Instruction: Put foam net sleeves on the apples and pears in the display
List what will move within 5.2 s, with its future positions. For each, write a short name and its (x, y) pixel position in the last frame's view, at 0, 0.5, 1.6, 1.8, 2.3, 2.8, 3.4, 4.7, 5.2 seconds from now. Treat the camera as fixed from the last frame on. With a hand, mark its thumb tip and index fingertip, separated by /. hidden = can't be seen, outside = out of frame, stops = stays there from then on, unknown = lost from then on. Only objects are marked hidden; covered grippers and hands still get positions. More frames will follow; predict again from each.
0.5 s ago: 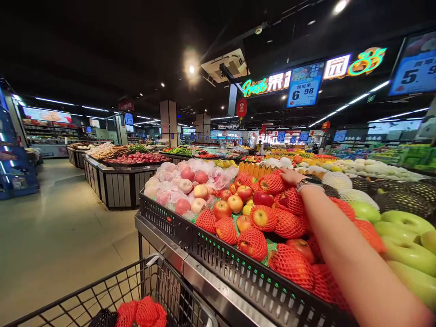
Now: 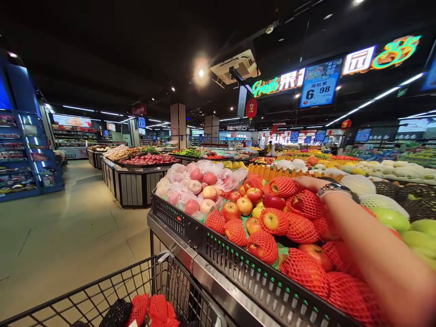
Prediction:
red-yellow apple: (253, 225) (253, 225) (253, 225) (253, 225) (253, 225) (253, 225) (253, 226) (254, 274) (249, 299)
red foam net sleeve: (158, 309) (163, 319) outside outside outside outside (227, 297) (226, 290) (247, 308)

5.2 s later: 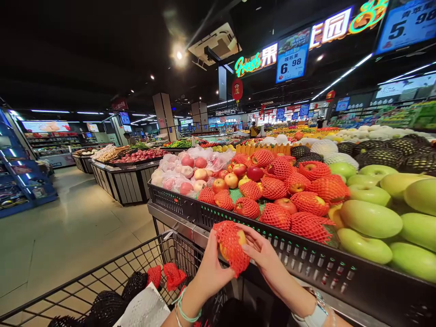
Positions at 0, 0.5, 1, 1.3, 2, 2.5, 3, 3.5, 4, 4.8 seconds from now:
red-yellow apple: (234, 242) (230, 248) (244, 253) (251, 253) (237, 275) (231, 220) (233, 187) stops
red foam net sleeve: (232, 247) (226, 246) (238, 250) (247, 256) (234, 278) (232, 221) (232, 189) stops
red foam net sleeve: (174, 275) (174, 275) (174, 275) (174, 275) (174, 275) (174, 275) (174, 275) (175, 273) (180, 219) (232, 259)
left hand: (240, 264)/(224, 226) (241, 261)/(221, 233) (235, 267)/(225, 246) (232, 287)/(214, 235) (249, 302)/(219, 248) (183, 239)/(194, 214) (157, 232)/(157, 233) (171, 255)/(168, 254) (180, 219)/(162, 221) (216, 263)/(220, 266)
right hand: (240, 245)/(233, 226) (239, 258)/(239, 247) (242, 260)/(241, 238) (247, 273)/(246, 236) (257, 283)/(232, 246) (226, 223)/(231, 199) (228, 186)/(229, 175) (233, 184)/(232, 179) (236, 183)/(234, 179) (240, 257)/(237, 259)

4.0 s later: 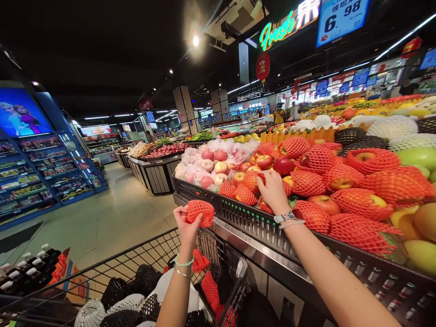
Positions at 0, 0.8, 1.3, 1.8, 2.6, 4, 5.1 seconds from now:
red apple: (324, 204) (324, 204) (324, 204) (318, 200) (322, 194) (279, 266) (255, 252)
red foam net sleeve: (200, 213) (257, 264) (260, 275) (255, 266) (250, 255) (267, 269) (247, 255)
left hand: (200, 212)/(184, 213) (235, 259)/(240, 263) (264, 292)/(275, 283) unknown
right hand: (259, 177)/(256, 173) (261, 257)/(258, 259) (250, 290)/(250, 240) (315, 197)/(317, 202) (325, 205)/(324, 186) (281, 285)/(272, 242) (258, 281)/(267, 269)

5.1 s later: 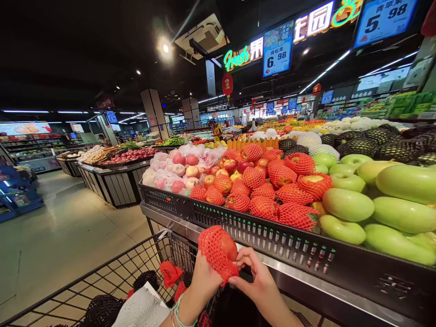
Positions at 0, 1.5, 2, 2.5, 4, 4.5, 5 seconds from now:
red apple: (224, 249) (258, 270) (246, 293) (246, 295) (276, 192) stops
red foam net sleeve: (217, 253) (255, 272) (243, 293) (244, 298) (276, 193) stops
red foam net sleeve: hidden (181, 305) (181, 305) (181, 305) (175, 288) (235, 252) (235, 259)
left hand: (235, 262)/(230, 252) (231, 299)/(221, 260) (251, 321)/(231, 267) (237, 307)/(238, 268) (185, 261)/(182, 257) (215, 262)/(217, 253) (226, 266)/(226, 249)
right hand: (228, 276)/(235, 263) (262, 291)/(262, 248) (267, 286)/(253, 250) (273, 295)/(248, 257) (291, 202)/(294, 188) (251, 277)/(245, 268) (243, 273)/(239, 256)

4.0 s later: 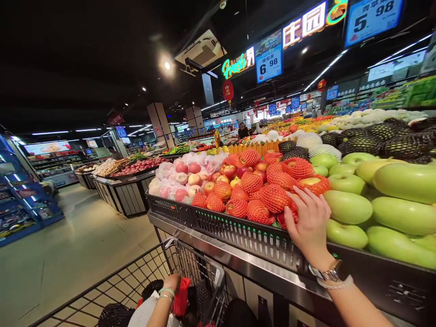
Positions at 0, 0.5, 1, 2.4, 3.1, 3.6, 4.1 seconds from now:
dark red apple: (244, 172) (244, 172) (244, 172) (234, 171) (235, 174) (232, 174) (221, 207)
red foam net sleeve: (181, 296) (228, 257) (231, 264) (188, 244) (195, 244) (195, 246) (197, 249)
left hand: (190, 268)/(188, 264) (211, 267)/(212, 258) (221, 271)/(223, 254) (194, 250)/(205, 240) (205, 250)/(213, 243) (204, 251)/(212, 247) (214, 262)/(210, 241)
right hand: (285, 206)/(287, 192) (246, 282)/(239, 273) (240, 278)/(238, 262) (224, 172)/(226, 170) (237, 181)/(233, 171) (229, 176)/(231, 169) (219, 214)/(225, 194)

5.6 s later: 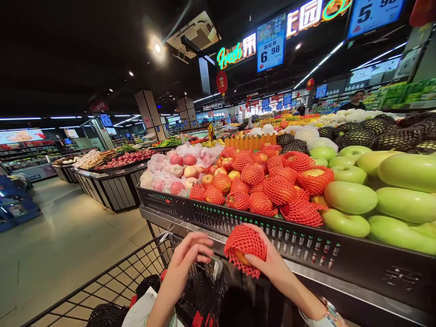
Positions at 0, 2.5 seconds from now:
red foam net sleeve: (245, 247) (241, 258)
left hand: (201, 242)/(214, 238) (221, 278)/(228, 232)
right hand: (243, 253)/(243, 227) (235, 285)/(234, 235)

